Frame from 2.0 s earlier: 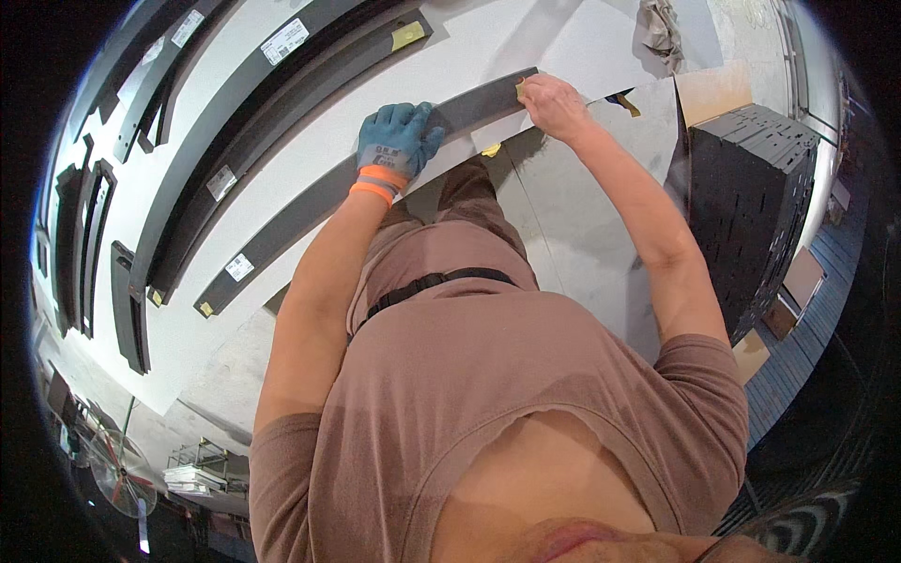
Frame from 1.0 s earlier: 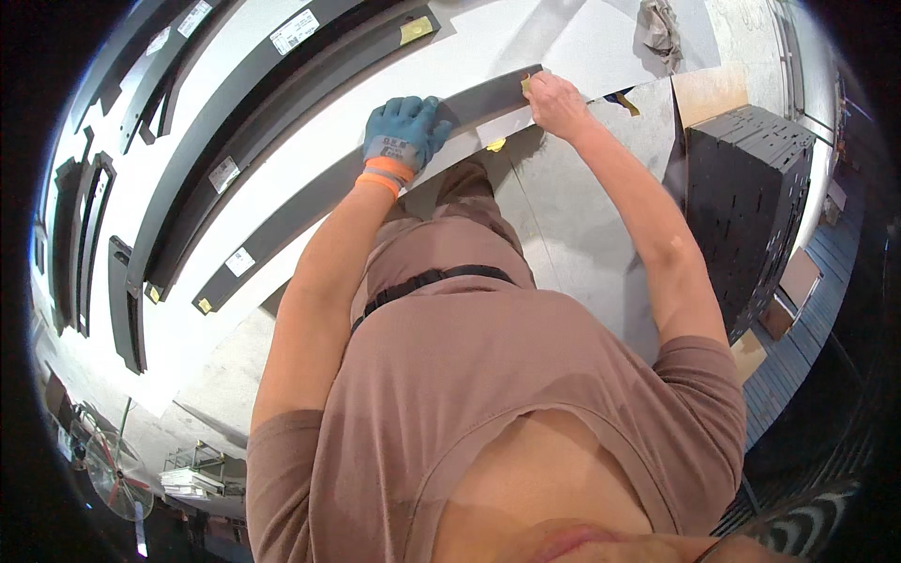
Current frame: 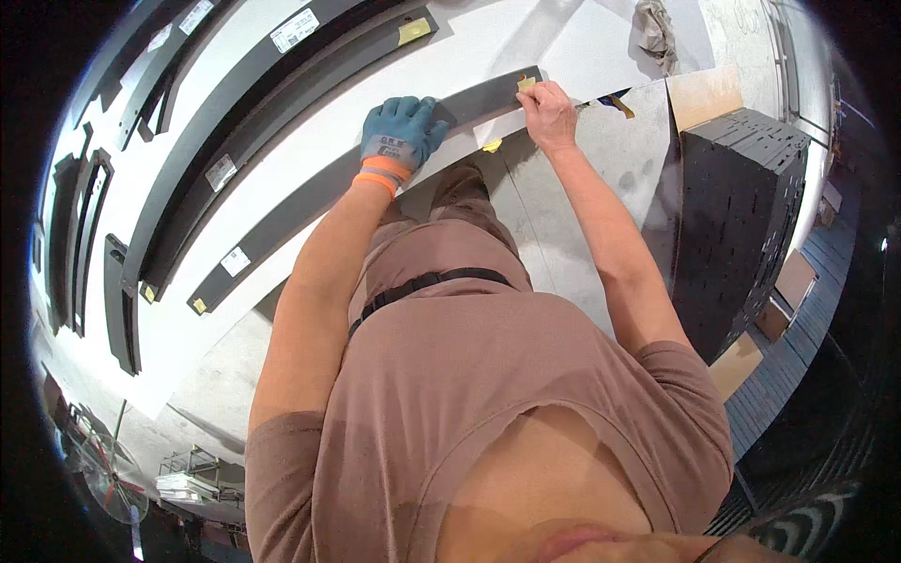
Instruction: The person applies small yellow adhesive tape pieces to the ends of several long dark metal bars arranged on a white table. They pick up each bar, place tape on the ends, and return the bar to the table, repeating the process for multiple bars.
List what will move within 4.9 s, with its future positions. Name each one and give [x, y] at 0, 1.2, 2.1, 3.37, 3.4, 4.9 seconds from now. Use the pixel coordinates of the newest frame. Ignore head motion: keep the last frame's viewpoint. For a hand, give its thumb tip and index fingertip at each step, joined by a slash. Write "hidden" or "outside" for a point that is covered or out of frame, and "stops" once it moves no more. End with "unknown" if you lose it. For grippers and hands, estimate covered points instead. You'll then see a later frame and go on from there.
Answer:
yellow tape piece: [525, 86] [526, 87] [523, 89] [531, 86] [531, 87] [583, 110]
right hand: [519, 95]/[527, 98] [521, 99]/[527, 96] [524, 93]/[528, 89] [541, 84]/[545, 89] [541, 83]/[546, 90] [586, 109]/[582, 111]

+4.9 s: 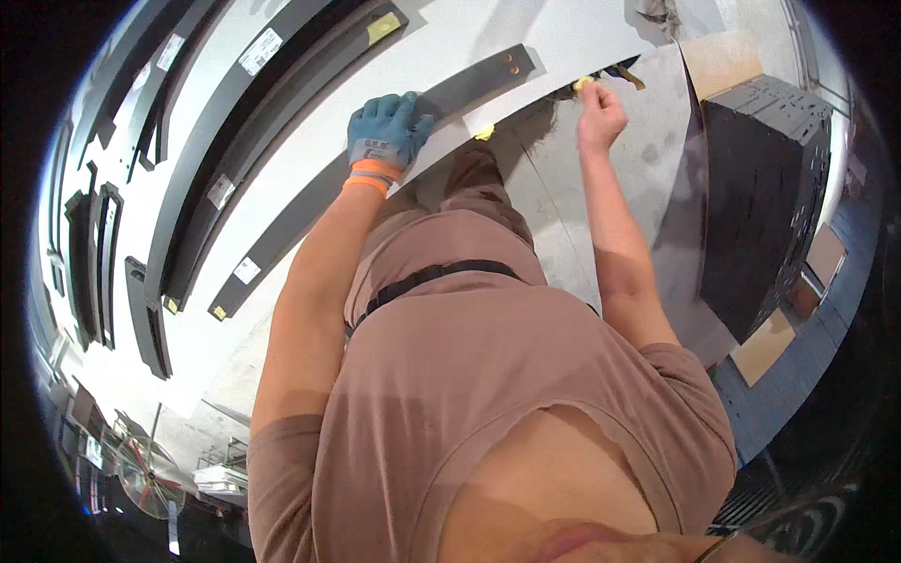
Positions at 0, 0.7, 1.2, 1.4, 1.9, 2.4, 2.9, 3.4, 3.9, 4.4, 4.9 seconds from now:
long dark metal bar: [362, 153] [359, 148] [355, 150] [353, 156] [309, 176] [140, 357] [256, 269] [310, 207] [319, 200] stops
yellow tape piece: [581, 84] [487, 130] [484, 132] stops
yellow tape piece: [218, 312] [218, 312] [218, 312] [218, 312] [218, 312] [218, 312] [218, 312] [218, 312] [473, 82] [475, 89] [475, 90]
left hand: [425, 119]/[415, 95] [424, 114]/[409, 92] [427, 113]/[412, 91] [433, 124]/[408, 88] [366, 158]/[342, 134] unknown
right hand: [586, 83]/[582, 86] [488, 125]/[486, 129] [457, 142]/[460, 129] [500, 143]/[508, 130] [465, 118]/[452, 127] [428, 127]/[429, 155] [450, 104]/[447, 123] [470, 77]/[478, 65] [469, 100]/[473, 97] stops

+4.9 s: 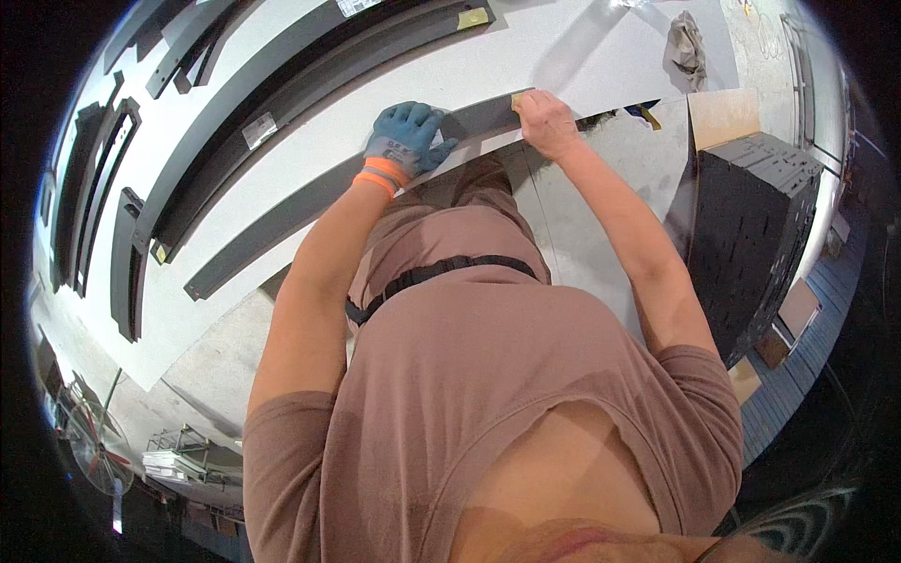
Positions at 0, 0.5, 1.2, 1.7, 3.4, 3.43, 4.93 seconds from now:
long dark metal bar: [359, 169] [359, 168] [356, 168] [357, 168] [359, 168] [359, 168] [338, 181]
yellow tape piece: [517, 101] [517, 99] [517, 101] [522, 101] [526, 97] [527, 98] [536, 127]
left hand: [450, 141]/[438, 113] [451, 141]/[438, 113] [451, 141]/[438, 114] [452, 140]/[438, 114] [448, 143]/[435, 116] [448, 143]/[436, 116] [423, 155]/[404, 118]
right hand: [520, 108]/[522, 107] [522, 113]/[522, 110] [514, 107]/[519, 105] [526, 103]/[529, 100] [539, 94]/[537, 100] [543, 93]/[539, 98] [515, 120]/[505, 117]

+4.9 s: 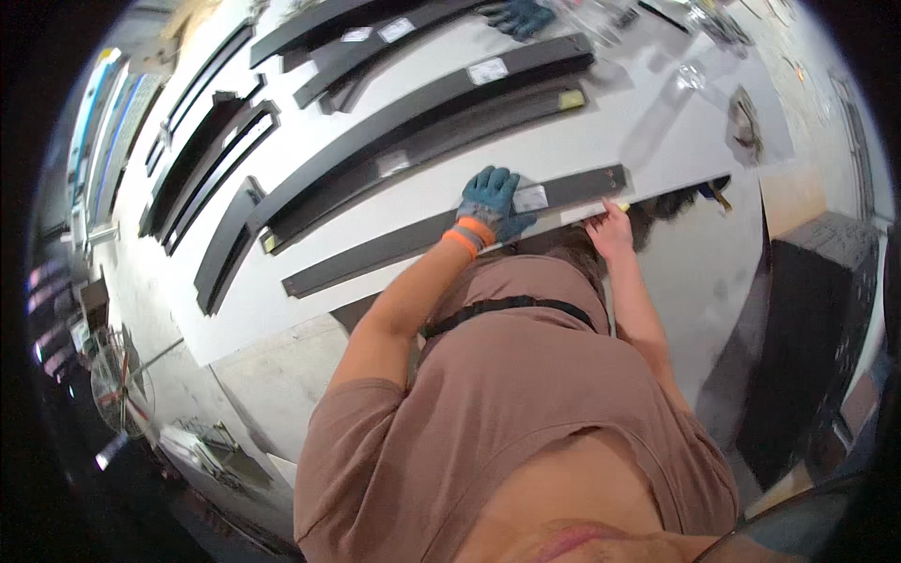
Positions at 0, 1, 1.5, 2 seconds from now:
long dark metal bar: [450, 224] [374, 140] [389, 134] [380, 125]
left hand: [526, 216]/[514, 181] [455, 128]/[440, 107] [453, 118]/[433, 97] [430, 112]/[423, 81]
right hand: [604, 199]/[595, 196] [526, 101]/[498, 68] [521, 90]/[493, 61] [505, 83]/[486, 45]

